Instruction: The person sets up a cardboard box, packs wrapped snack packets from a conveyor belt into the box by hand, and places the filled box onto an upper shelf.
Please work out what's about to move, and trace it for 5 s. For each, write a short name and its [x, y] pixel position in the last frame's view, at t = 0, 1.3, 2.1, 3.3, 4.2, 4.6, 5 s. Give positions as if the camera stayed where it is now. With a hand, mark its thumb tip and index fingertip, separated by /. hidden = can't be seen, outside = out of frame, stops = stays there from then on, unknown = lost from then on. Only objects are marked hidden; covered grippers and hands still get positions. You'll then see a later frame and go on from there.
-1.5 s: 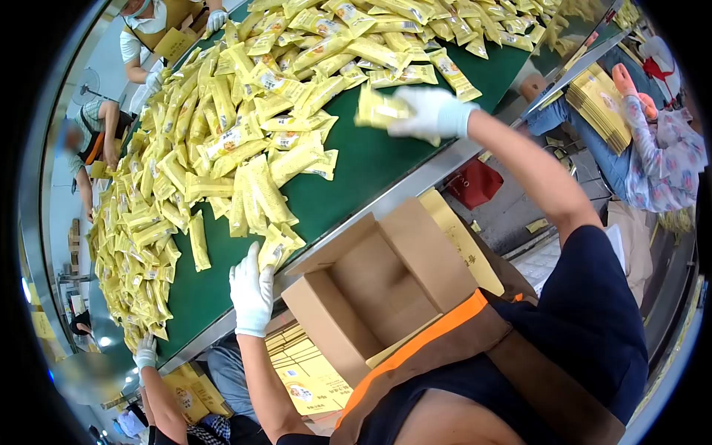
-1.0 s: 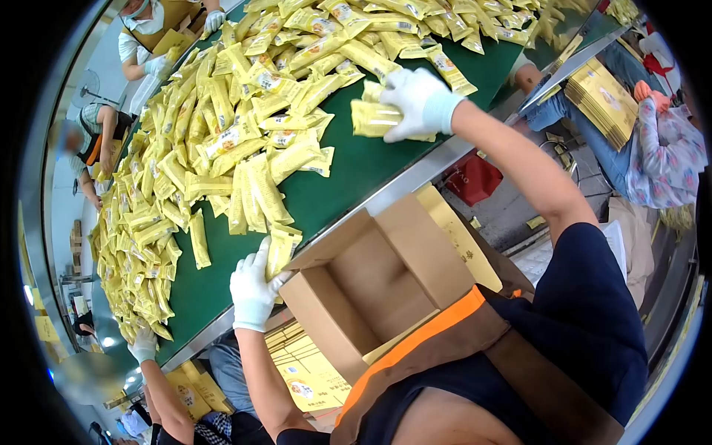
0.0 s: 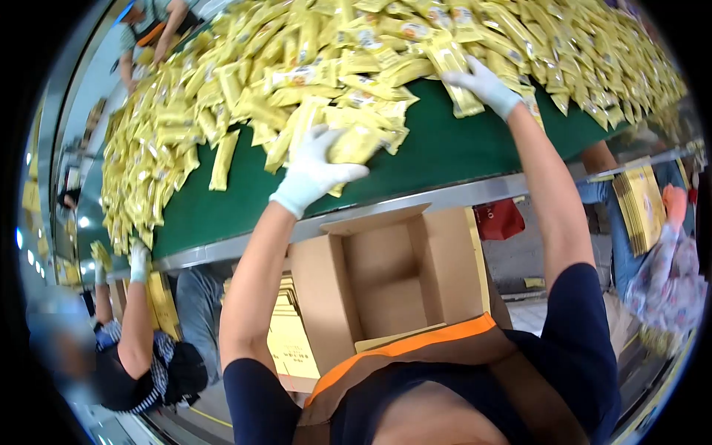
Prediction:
bunch of yellow snack packets: [456, 76] [478, 131] [377, 116] [387, 297] [384, 340] [393, 307] [393, 307]
bunch of yellow snack packets: [350, 150] [326, 192] [330, 166] [416, 296] [402, 264] [389, 250] [389, 250]
left hand: [363, 173]/[336, 131] [325, 216]/[316, 154] [335, 201]/[299, 137] [373, 312]/[424, 270] [392, 277]/[414, 241] [408, 271]/[421, 253] [284, 130]/[252, 111]
right hand: [443, 77]/[451, 59] [480, 160]/[499, 120] [374, 143]/[398, 105] [372, 321]/[366, 309] [416, 352]/[403, 338] [387, 342]/[354, 327] [314, 65]/[332, 26]

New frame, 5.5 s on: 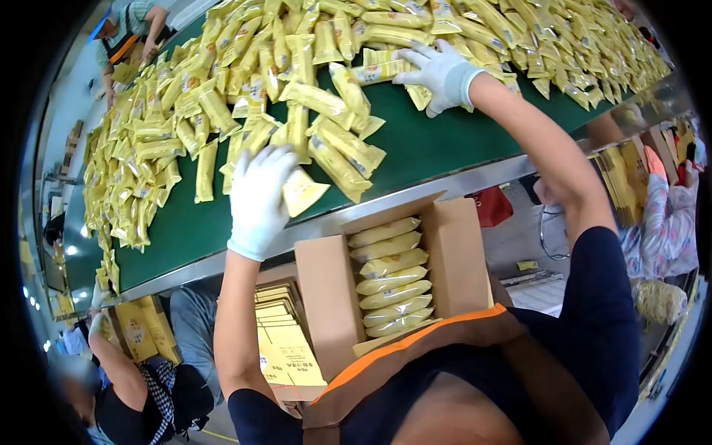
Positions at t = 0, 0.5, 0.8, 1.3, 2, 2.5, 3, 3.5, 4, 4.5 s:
bunch of yellow snack packets: hidden [445, 158] [447, 135] [455, 118] [464, 122] [469, 129] [382, 117] [451, 134] stops
bunch of yellow snack packets: [296, 189] [299, 170] [310, 176] [307, 163] [312, 186] [313, 138] [282, 179] [289, 190] [274, 190] [268, 191]
left hand: [289, 184]/[295, 156] [297, 189]/[288, 157] [303, 195]/[305, 161] [305, 184]/[300, 148] [308, 207]/[301, 172] [323, 156]/[304, 122] [288, 208]/[262, 169] [300, 214]/[267, 175] [280, 215]/[267, 181] [283, 217]/[242, 174]
right hand: [433, 111]/[403, 82] [461, 166]/[447, 125] [470, 148]/[479, 125] [461, 136]/[463, 106] [468, 151]/[476, 115] [472, 155]/[485, 113] [357, 134]/[392, 96] [460, 166]/[455, 115] stops

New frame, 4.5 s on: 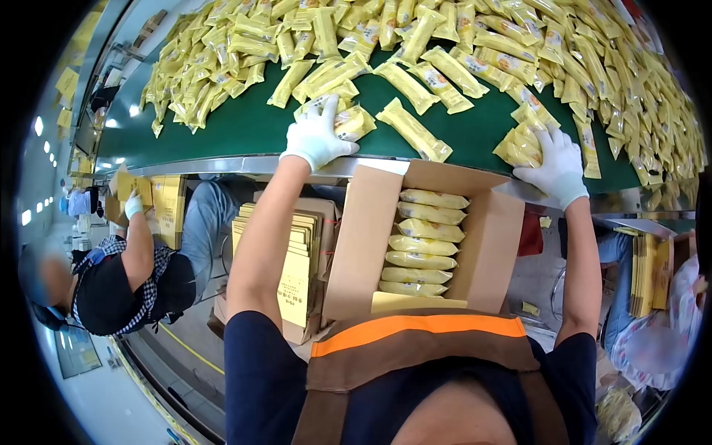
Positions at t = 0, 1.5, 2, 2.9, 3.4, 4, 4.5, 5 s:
bunch of yellow snack packets: [523, 146] [500, 136] [400, 283] [420, 306] [434, 273] stops
bunch of yellow snack packets: [345, 121] [351, 124] [451, 235] [454, 246] [450, 217] stops
bunch of yellow snack packets: hidden hidden hidden hidden [445, 80] [484, 99] [462, 144] [459, 85]
bunch of yellow snack packets: hidden hidden hidden [420, 135] [431, 143] [409, 90] [392, 105] [397, 111]
left hand: [352, 147]/[330, 96] [359, 146]/[339, 84] [414, 280]/[470, 178] [444, 249]/[474, 214] [422, 127]/[451, 118] [392, 100]/[403, 74] [381, 120]/[388, 88] [383, 131]/[395, 94]
right hand: [522, 172]/[536, 129] [500, 160]/[507, 103] [404, 274]/[389, 242] [426, 329]/[421, 319] [438, 86]/[438, 66] [491, 108]/[493, 88] [469, 160]/[470, 131] [452, 94]/[457, 70]

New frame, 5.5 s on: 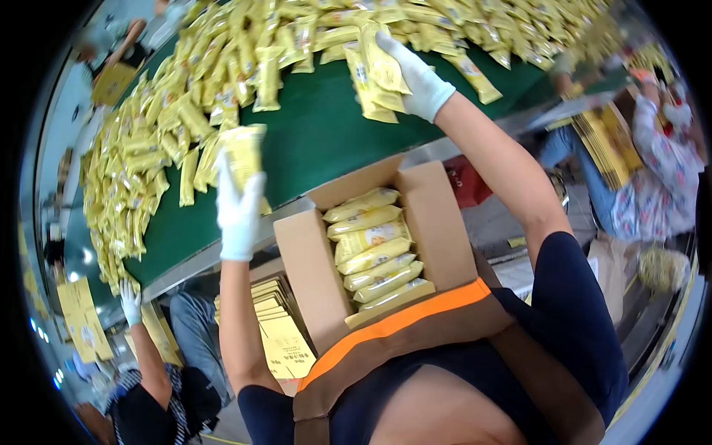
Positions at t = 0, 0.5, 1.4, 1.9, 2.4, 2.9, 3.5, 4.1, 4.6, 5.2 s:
yellow cardboard box: [375, 247] [375, 247] [336, 285] hidden hidden hidden hidden hidden hidden hidden
yellow cardboard box: hidden hidden [408, 223] [408, 223] [408, 223] [388, 229] [346, 237] [330, 251] [355, 250] [334, 257]
bunch of yellow snack packets: [378, 76] [371, 296] [331, 328] hidden hidden hidden hidden hidden hidden hidden
bunch of yellow snack packets: [245, 161] [306, 197] [341, 249] hidden hidden hidden hidden hidden hidden hidden
left hand: [255, 174]/[220, 149] [330, 246]/[308, 172] [214, 239]/[210, 210] [331, 259]/[316, 239] [333, 254]/[317, 234] [305, 262]/[279, 251] [261, 338]/[232, 289] [241, 332]/[198, 259] [361, 418]/[405, 328] [297, 285]/[284, 236]
right hand: [376, 38]/[353, 56] [391, 305]/[353, 282] [425, 281]/[421, 267] unknown

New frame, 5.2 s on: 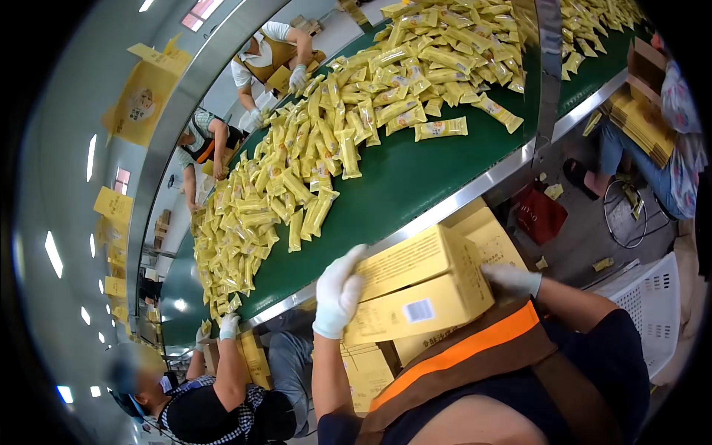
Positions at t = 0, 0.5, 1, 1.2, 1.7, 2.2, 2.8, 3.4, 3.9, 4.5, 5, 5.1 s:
yellow cardboard box: [414, 287] [441, 260] [440, 276] [438, 277] [440, 268] stops
bunch of yellow snack packets: hidden hidden hidden hidden hidden hidden [444, 158] [462, 130] [445, 153] [463, 174] [435, 128] [448, 130]
bunch of yellow snack packets: hidden hidden hidden [318, 211] [318, 211] [370, 199] [365, 207] [376, 182] [355, 217] [366, 220] [342, 215] [343, 220]
left hand: [365, 276]/[360, 250] [403, 306]/[403, 288] [424, 291]/[414, 256] [416, 297]/[400, 259] [310, 225]/[289, 220] [366, 208]/[351, 201] [364, 224]/[356, 203] [376, 196]/[373, 171] [361, 231]/[348, 212] [369, 238]/[353, 214] [350, 238]/[335, 209] [351, 239]/[336, 210]
right hand: [478, 257]/[466, 256] [469, 318]/[456, 306] [464, 276]/[457, 247] [467, 277]/[456, 239] [418, 80]/[431, 65] [428, 171]/[413, 162] [378, 153]/[369, 132] [459, 146]/[464, 131] [454, 161]/[457, 149] [474, 184]/[461, 158] [440, 139]/[437, 122] [448, 143]/[449, 126]

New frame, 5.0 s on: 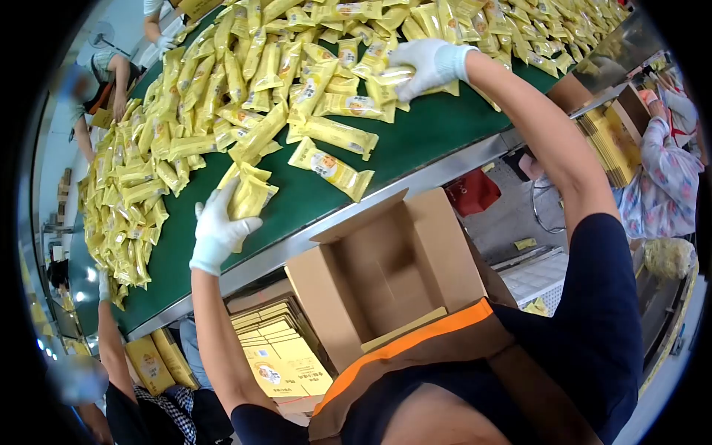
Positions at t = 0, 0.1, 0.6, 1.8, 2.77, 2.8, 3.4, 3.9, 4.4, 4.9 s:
bunch of yellow snack packets: [398, 85] [414, 91] [421, 121] [350, 133] [397, 267] [397, 281] [395, 325] [405, 308] [407, 292] [407, 292]
bunch of yellow snack packets: [249, 195] [251, 202] [259, 198] [307, 205] [284, 196] [270, 194] [382, 244] [394, 245] [390, 240] [390, 240]
bunch of yellow snack packets: hidden hidden hidden [246, 157] [246, 157] [246, 157] [246, 157] [246, 157] [250, 135] [244, 182]
left hand: [261, 228]/[239, 183] [261, 229]/[239, 183] [274, 223]/[237, 190] [310, 241]/[292, 183] [298, 235]/[249, 173] [292, 234]/[234, 172] [391, 257]/[409, 212] [400, 265]/[402, 253] [261, 146]/[239, 128] [239, 202]/[228, 177]
right hand: [406, 102]/[403, 76] [415, 109]/[415, 85] [434, 145]/[425, 107] [342, 158]/[356, 118] [434, 290]/[371, 230] [425, 295]/[367, 249] [404, 336]/[380, 313] [413, 322]/[405, 315] [285, 71]/[293, 41] [360, 132]/[344, 114]

